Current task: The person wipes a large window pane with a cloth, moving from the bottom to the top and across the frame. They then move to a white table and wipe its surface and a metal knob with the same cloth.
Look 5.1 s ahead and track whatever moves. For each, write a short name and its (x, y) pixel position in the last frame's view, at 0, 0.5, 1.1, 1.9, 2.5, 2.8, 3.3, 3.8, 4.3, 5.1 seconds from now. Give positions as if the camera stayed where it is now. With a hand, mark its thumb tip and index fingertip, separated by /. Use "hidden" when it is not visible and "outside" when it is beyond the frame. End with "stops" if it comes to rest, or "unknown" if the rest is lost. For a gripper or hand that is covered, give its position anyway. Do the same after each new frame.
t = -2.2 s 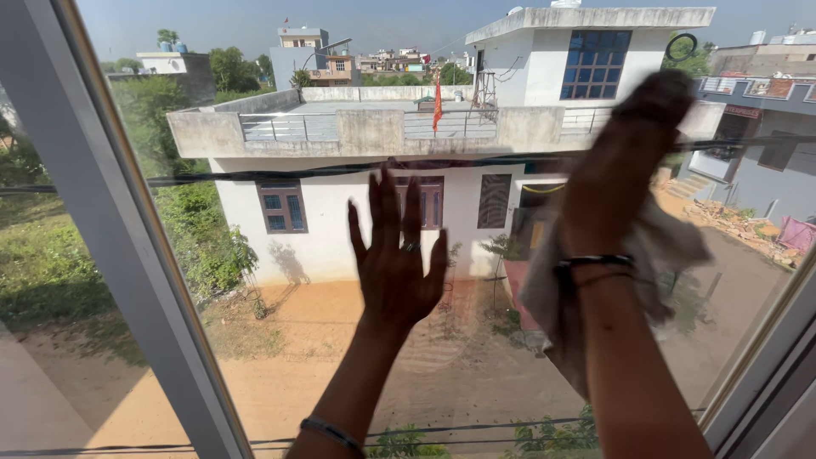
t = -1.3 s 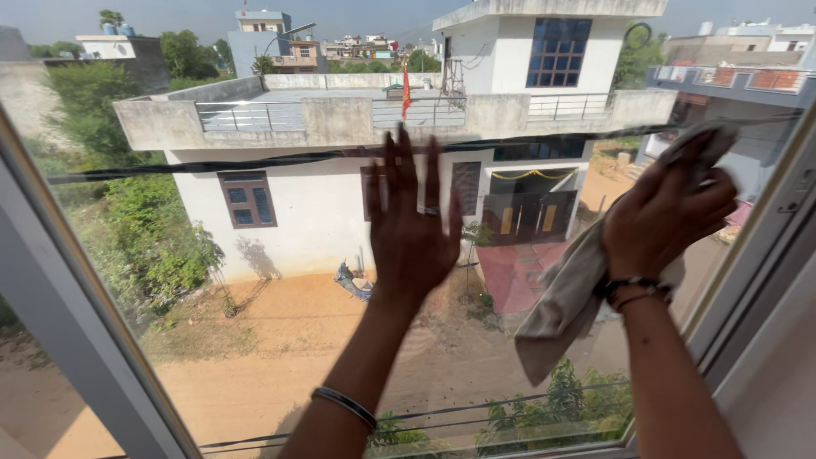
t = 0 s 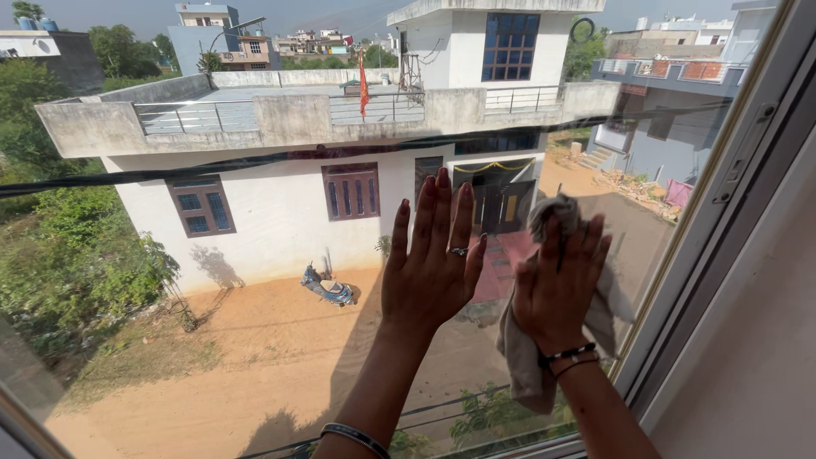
grey-beige cleaning cloth: (555, 293) (567, 294) (617, 286) (668, 249) (670, 292) (652, 332) (575, 269) (642, 247) (627, 242) (447, 277)
right hand: (525, 257)/(557, 214) (612, 226)/(626, 198) (641, 213)/(644, 203) (636, 181)/(682, 143) (647, 247)/(677, 214) (634, 285)/(663, 258) (519, 246)/(531, 206) (611, 217)/(616, 171) (573, 238)/(581, 189) (397, 233)/(415, 181)

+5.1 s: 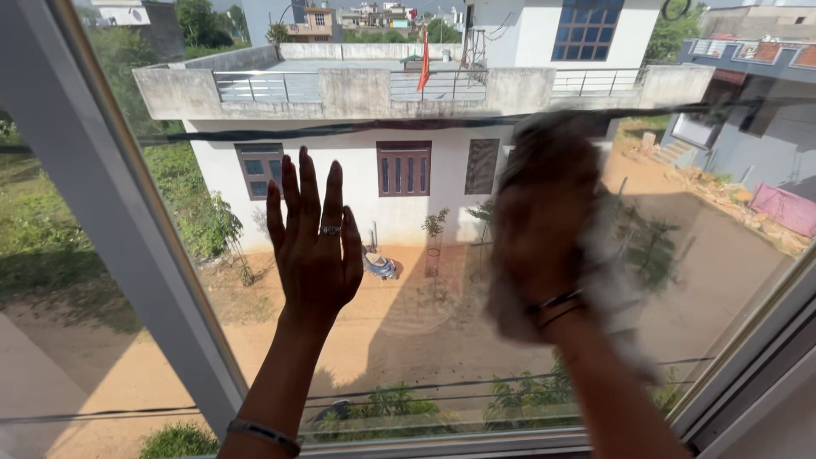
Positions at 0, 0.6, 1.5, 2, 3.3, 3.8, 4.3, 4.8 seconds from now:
grey-beige cleaning cloth: (567, 242) (585, 210) (422, 209) (366, 363) (519, 286) (490, 284) (466, 305) (447, 262)
left hand: (344, 210)/(336, 162) (371, 227)/(352, 182) (240, 253)/(234, 207) (193, 286)/(190, 230) (251, 255)/(253, 213) (434, 323)/(417, 274) (394, 229)/(385, 266) (402, 242)/(381, 226)
right hand: (519, 197)/(546, 148) (640, 122)/(685, 82) (417, 126)/(429, 70) (289, 351)/(266, 329) (556, 221)/(594, 183) (498, 227)/(538, 191) (538, 249)/(594, 203) (516, 218)/(582, 177)

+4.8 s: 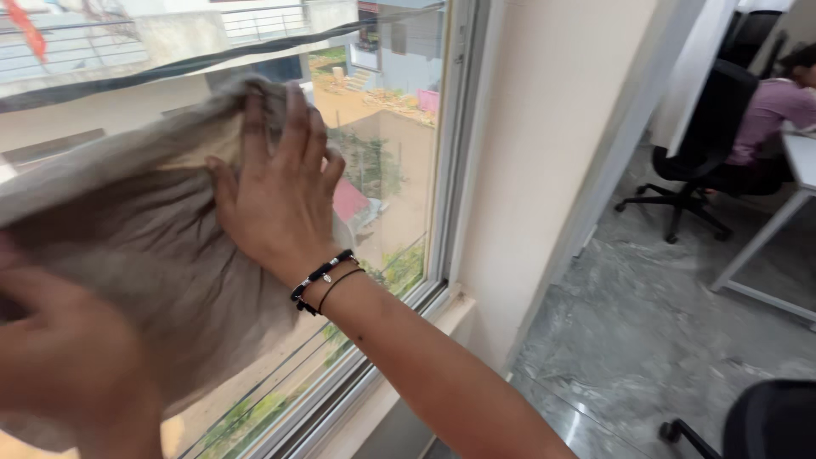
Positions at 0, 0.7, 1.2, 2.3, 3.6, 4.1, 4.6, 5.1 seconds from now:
grey-beige cleaning cloth: (159, 242) (125, 218) (188, 294) (231, 282) (251, 295) (381, 243) (349, 217) (379, 209)
left hand: (67, 248)/(7, 241) (122, 151)/(39, 78) (192, 242)/(149, 199) (257, 234)/(234, 198) (172, 304)/(157, 260) (271, 257)/(262, 216) (306, 247)/(295, 211) (301, 233)/(291, 193)
right hand: (221, 162)/(263, 96) (187, 117)/(246, 58) (222, 220)/(250, 174) (278, 267)/(290, 245) (173, 357)/(184, 290) (383, 215)/(408, 187) (278, 247)/(277, 212) (354, 197)/(380, 178)

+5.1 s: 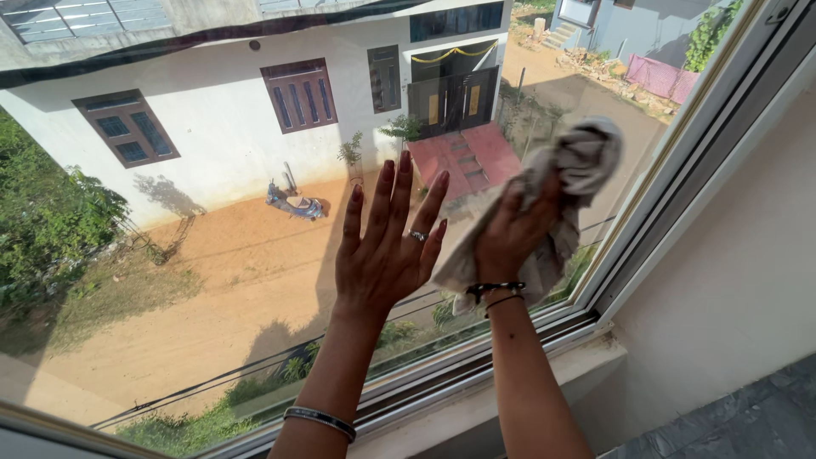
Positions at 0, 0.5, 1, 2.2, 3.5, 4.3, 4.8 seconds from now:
grey-beige cleaning cloth: (542, 210) (578, 166) (603, 176) (515, 309) (529, 255) (465, 126) (251, 259)
left hand: (440, 220)/(443, 173) (438, 213)/(439, 164) (435, 212)/(438, 165) (439, 210)/(441, 162) (443, 213)/(443, 166) (188, 250)/(177, 187) outside
right hand: (515, 188)/(556, 172) (543, 138)/(597, 113) (596, 145)/(641, 115) (507, 291)/(520, 287) (516, 222)/(557, 208) (374, 79)/(418, 16) (195, 296)/(204, 269)

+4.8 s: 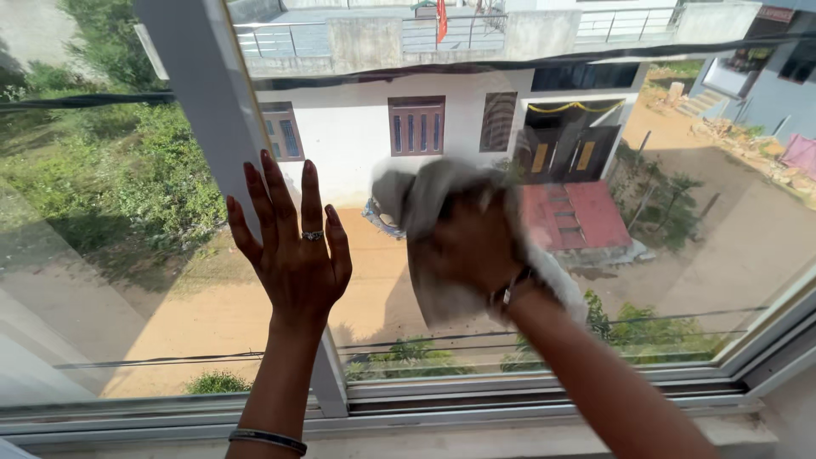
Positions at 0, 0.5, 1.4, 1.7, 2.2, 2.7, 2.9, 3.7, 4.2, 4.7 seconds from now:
grey-beige cleaning cloth: (465, 229) (408, 178) (376, 97) (394, 240) (321, 262) (251, 155) (239, 158) (325, 286) (306, 313) (244, 326)
left hand: (325, 205)/(307, 156) (301, 210)/(276, 150) (301, 215)/(282, 156) (303, 217)/(286, 159) (244, 236)/(226, 162) (190, 221)/(180, 143) (187, 228)/(176, 148) (215, 218)/(221, 195) (228, 216)/(250, 198) (208, 213)/(230, 181)
right hand: (422, 246)/(429, 229) (334, 199)/(338, 178) (285, 104)/(284, 64) (331, 241)/(339, 209) (295, 273)/(302, 230) outside (182, 23)/outside (312, 256)/(329, 210) (331, 273)/(316, 227) (299, 262)/(295, 212)

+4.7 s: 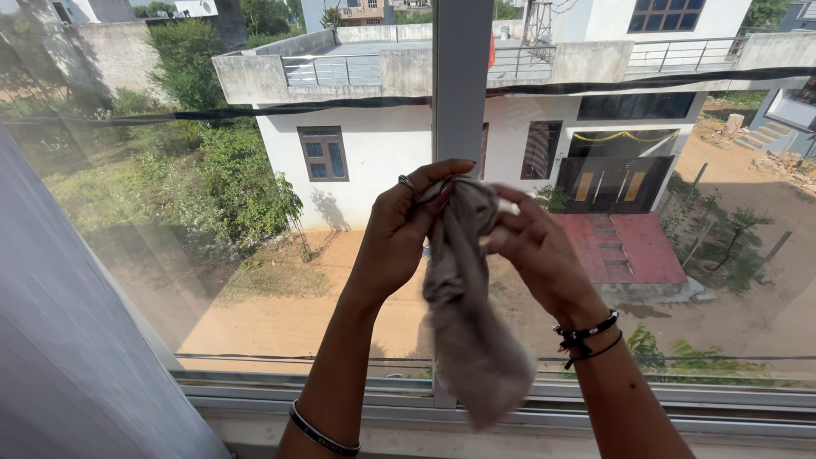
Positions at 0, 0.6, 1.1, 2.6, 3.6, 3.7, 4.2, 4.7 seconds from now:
grey-beige cleaning cloth: (465, 287) (480, 273) (476, 187) (432, 336) (441, 275) (443, 284) (435, 343) (447, 197)
left hand: (443, 190)/(466, 164) (405, 227)/(410, 221) (442, 145)/(420, 87) (464, 318)/(457, 284) (482, 260)/(467, 224) (481, 270)/(467, 235) (458, 348)/(456, 296) (500, 113)/(460, 60)
right hand: (493, 240)/(486, 199) (562, 190)/(557, 183) (545, 128)/(559, 95) (469, 307)/(476, 287) (483, 252)/(494, 236) (482, 262)/(494, 244) (480, 328)/(482, 309) (539, 235)/(545, 199)

